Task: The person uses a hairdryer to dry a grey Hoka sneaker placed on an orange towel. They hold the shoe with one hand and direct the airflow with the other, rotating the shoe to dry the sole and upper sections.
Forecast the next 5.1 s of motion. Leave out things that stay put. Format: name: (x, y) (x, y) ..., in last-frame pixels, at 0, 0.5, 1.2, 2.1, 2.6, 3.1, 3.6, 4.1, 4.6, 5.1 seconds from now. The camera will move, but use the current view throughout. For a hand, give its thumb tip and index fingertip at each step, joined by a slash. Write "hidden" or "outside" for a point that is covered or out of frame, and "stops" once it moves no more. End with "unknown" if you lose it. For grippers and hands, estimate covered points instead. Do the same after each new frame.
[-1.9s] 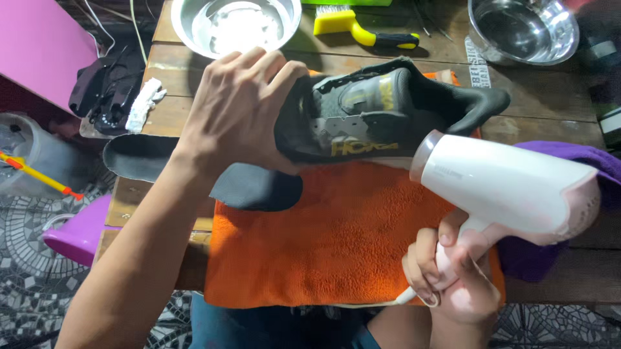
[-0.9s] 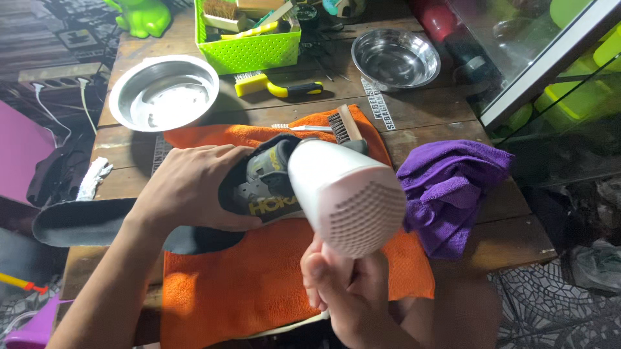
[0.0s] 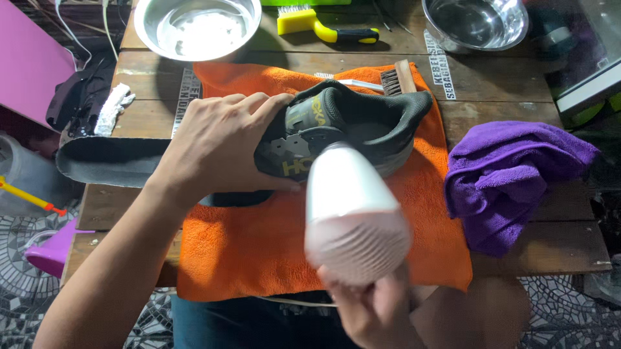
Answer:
white and pink hairdryer: (354, 215) (270, 254) (429, 195) (404, 187) (511, 126) (539, 41) (500, 109) (560, 132) (506, 129) (461, 163)
left hand: (303, 194)/(285, 102) (303, 180)/(284, 105) (299, 122)/(296, 86) (295, 125)/(285, 110) (296, 113)/(283, 100) outside/(274, 298) (48, 320)/outside (169, 292)/(159, 297) (345, 161)/(360, 81) (334, 95)/(326, 109)
right hand: (325, 274)/(338, 237) (280, 294)/(310, 294) (368, 233)/(391, 249) (356, 234)/(370, 253) (445, 206)/(453, 212) (582, 196)/(491, 209) (449, 179)/(419, 199) (525, 205)/(518, 222) (477, 201)/(484, 220) (448, 227)/(463, 244)

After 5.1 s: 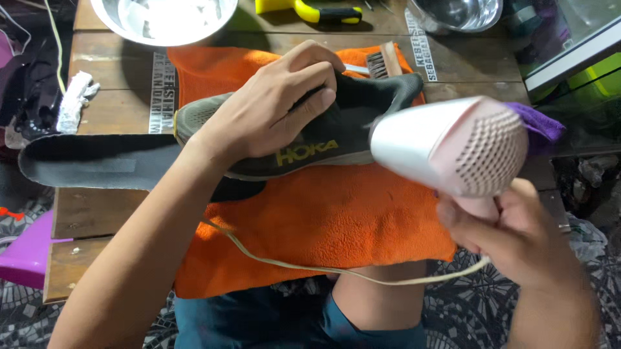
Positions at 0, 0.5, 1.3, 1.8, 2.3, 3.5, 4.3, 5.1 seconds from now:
grey Hoka sneaker: (296, 126) (292, 130) (291, 115) stops
white and pink hairdryer: (451, 148) (498, 107) (448, 158) (461, 158) (462, 167) (451, 159) (446, 154) (439, 153)
left hand: (334, 89)/(323, 101) (348, 157)/(326, 111) (365, 154)/(348, 139) (369, 167)/(359, 146) (366, 152)/(350, 148) (346, 156)/(339, 162) (351, 158)/(335, 160) (350, 159)/(339, 160)
right hand: (441, 209)/(453, 223) (455, 179)/(462, 193) (413, 213)/(429, 242) (420, 219)/(421, 229) (423, 232)/(422, 231) (403, 203)/(405, 208) (399, 197)/(404, 214) (397, 196)/(399, 208)

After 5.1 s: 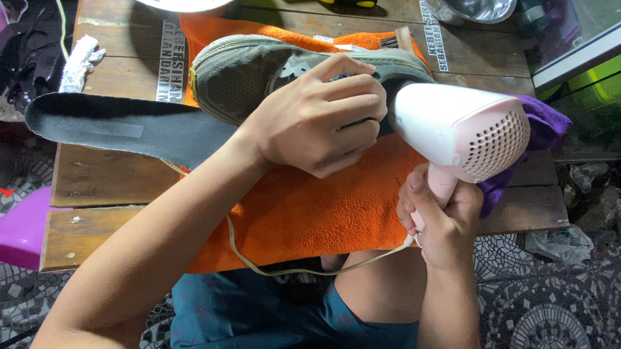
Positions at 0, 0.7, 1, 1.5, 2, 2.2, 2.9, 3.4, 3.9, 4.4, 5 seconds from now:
grey Hoka sneaker: (310, 85) (310, 86) (309, 85) (309, 86) (310, 87) (311, 87) (308, 87) (307, 87) (312, 84) (315, 121) (320, 146)
white and pink hairdryer: (459, 133) (452, 126) (453, 124) (452, 118) (452, 116) (453, 115) (466, 125) (468, 124) (492, 139) (524, 197) (518, 194)
left hand: (375, 130)/(360, 132) (372, 127)/(359, 132) (374, 126)/(360, 132) (376, 136)/(391, 120) (352, 97)/(357, 102) (332, 81)/(336, 91) (354, 124)/(372, 93) (359, 127)/(384, 78) (382, 116)/(401, 66) (395, 150)/(386, 142) (393, 147)/(382, 152)
right hand: (413, 175)/(412, 189) (406, 171)/(407, 190) (407, 171)/(409, 188) (405, 168)/(409, 185) (408, 168)/(409, 183) (408, 163)/(409, 172) (431, 183)/(416, 197) (435, 189)/(419, 203) (445, 202)/(430, 210) (472, 258)/(458, 259) (458, 245)/(457, 251)

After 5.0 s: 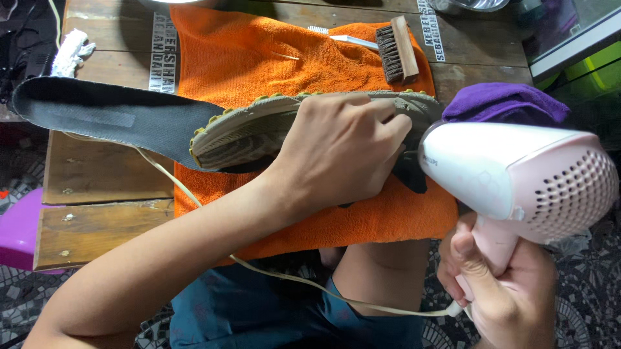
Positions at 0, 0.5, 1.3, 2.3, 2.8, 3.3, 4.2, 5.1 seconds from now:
grey Hoka sneaker: (315, 138) (328, 143) (326, 146) (333, 149) (333, 145) (333, 133) (331, 147) (345, 146)
white and pink hairdryer: (517, 181) (528, 186) (477, 181) (473, 206) (415, 220) (393, 210) (388, 235) (470, 238)
left hand: (389, 137)/(378, 143) (355, 174)/(352, 140) (311, 180)/(335, 151) (294, 169)/(336, 161) (302, 198)/(327, 181) (301, 192)/(327, 180) (323, 193)/(338, 182) (380, 214)/(397, 180)
right hand: (457, 235)/(456, 241) (472, 240)/(466, 242) (428, 244)/(433, 264) (429, 260)/(424, 264) (392, 282)/(399, 312) (381, 271)/(398, 309) (365, 308)/(399, 291) (444, 288)/(426, 301)

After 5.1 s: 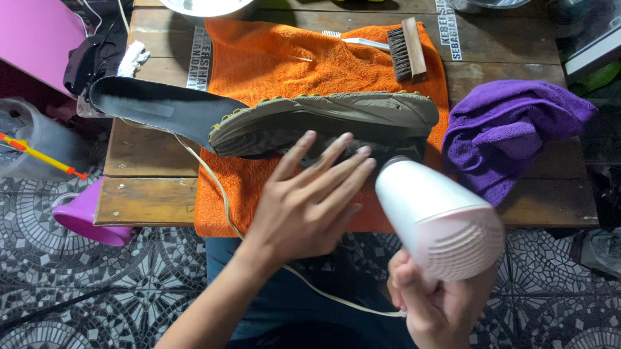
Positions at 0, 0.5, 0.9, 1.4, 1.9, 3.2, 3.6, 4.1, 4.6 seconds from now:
grey Hoka sneaker: (328, 133) (325, 138) (325, 143) stops
white and pink hairdryer: (439, 219) (436, 206) (425, 219) (426, 221) (428, 221) (443, 208) (408, 220) (396, 229) (387, 233)
left hand: (358, 194)/(373, 163) (309, 173)/(296, 131) (286, 160)/(290, 157) (286, 160)/(289, 158) (292, 155)/(302, 160) (282, 155)/(302, 155) (280, 155)/(302, 153) (281, 156)/(303, 152) (285, 158)/(270, 134)
right hand: (404, 259)/(399, 277) (401, 252)/(399, 253) (390, 265)/(398, 275) (394, 268)/(403, 240) (398, 267)/(400, 261) (403, 254)/(403, 258) (379, 263)/(386, 277) (370, 277)/(375, 274) (359, 286)/(361, 285)

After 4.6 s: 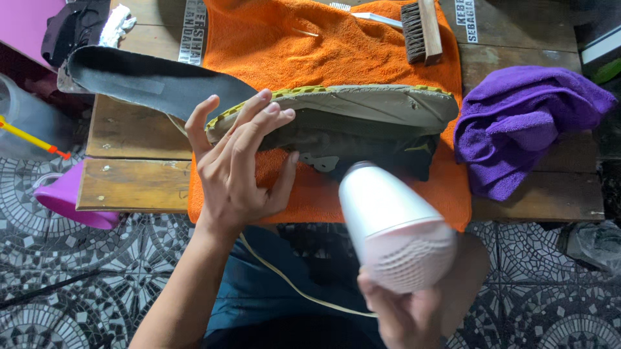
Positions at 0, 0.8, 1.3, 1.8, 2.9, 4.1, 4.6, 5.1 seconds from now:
grey Hoka sneaker: (335, 129) (336, 126) (340, 99) (337, 57) (337, 39) stops
white and pink hairdryer: (396, 227) (378, 224) (467, 194) (460, 132) (396, 110) stops
left hand: (293, 143)/(278, 115) (292, 139)/(304, 120) (309, 124)/(324, 69) (321, 58)/(323, 10) (354, 81)/(350, 2) (354, 77)/(352, 5) (356, 76)/(351, 5) (350, 87)/(357, 7)
right hand: (365, 282)/(366, 279) (353, 281)/(374, 272) (418, 234)/(421, 246) (411, 179)/(414, 196) (370, 155)/(394, 147) (367, 159)/(388, 168) stops

